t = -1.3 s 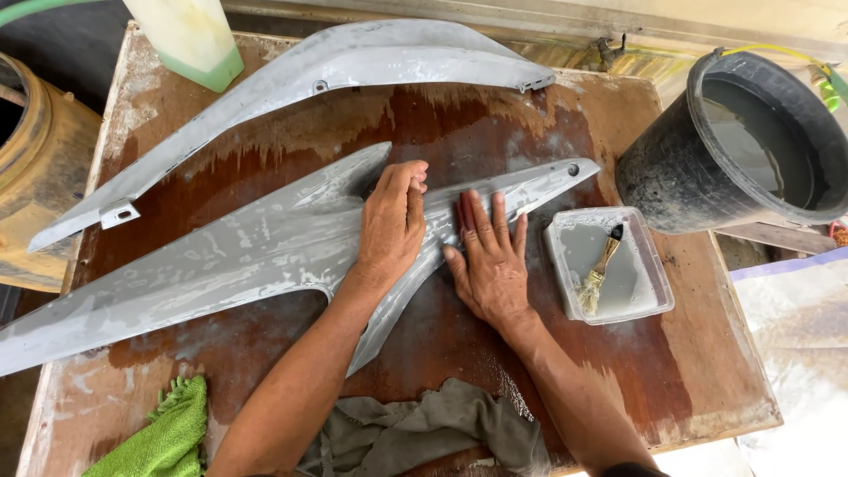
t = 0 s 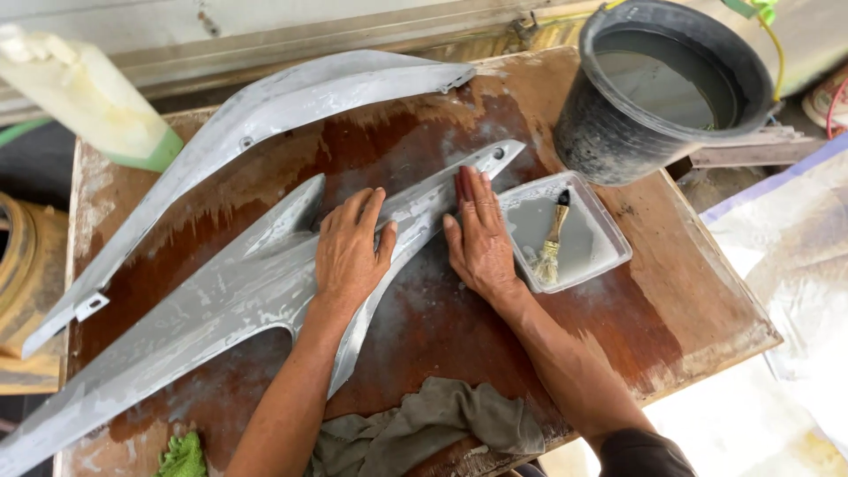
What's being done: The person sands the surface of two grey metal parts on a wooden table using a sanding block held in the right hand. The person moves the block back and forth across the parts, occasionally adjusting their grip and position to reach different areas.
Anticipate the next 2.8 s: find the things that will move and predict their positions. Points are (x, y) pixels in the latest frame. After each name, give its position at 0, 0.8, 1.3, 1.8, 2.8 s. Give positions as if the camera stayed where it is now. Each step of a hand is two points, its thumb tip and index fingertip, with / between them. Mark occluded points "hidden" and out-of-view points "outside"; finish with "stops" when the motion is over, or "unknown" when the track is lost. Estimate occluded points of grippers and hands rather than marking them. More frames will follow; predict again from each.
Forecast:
small dark red sanding block: (465, 186) (463, 187) (463, 190) (487, 173) (469, 196)
left hand: (390, 224)/(381, 193) (411, 256)/(399, 188) stops
right hand: (444, 217)/(457, 176) (458, 220)/(459, 188) (470, 233)/(461, 180) (495, 223)/(489, 164) (468, 241)/(469, 188)

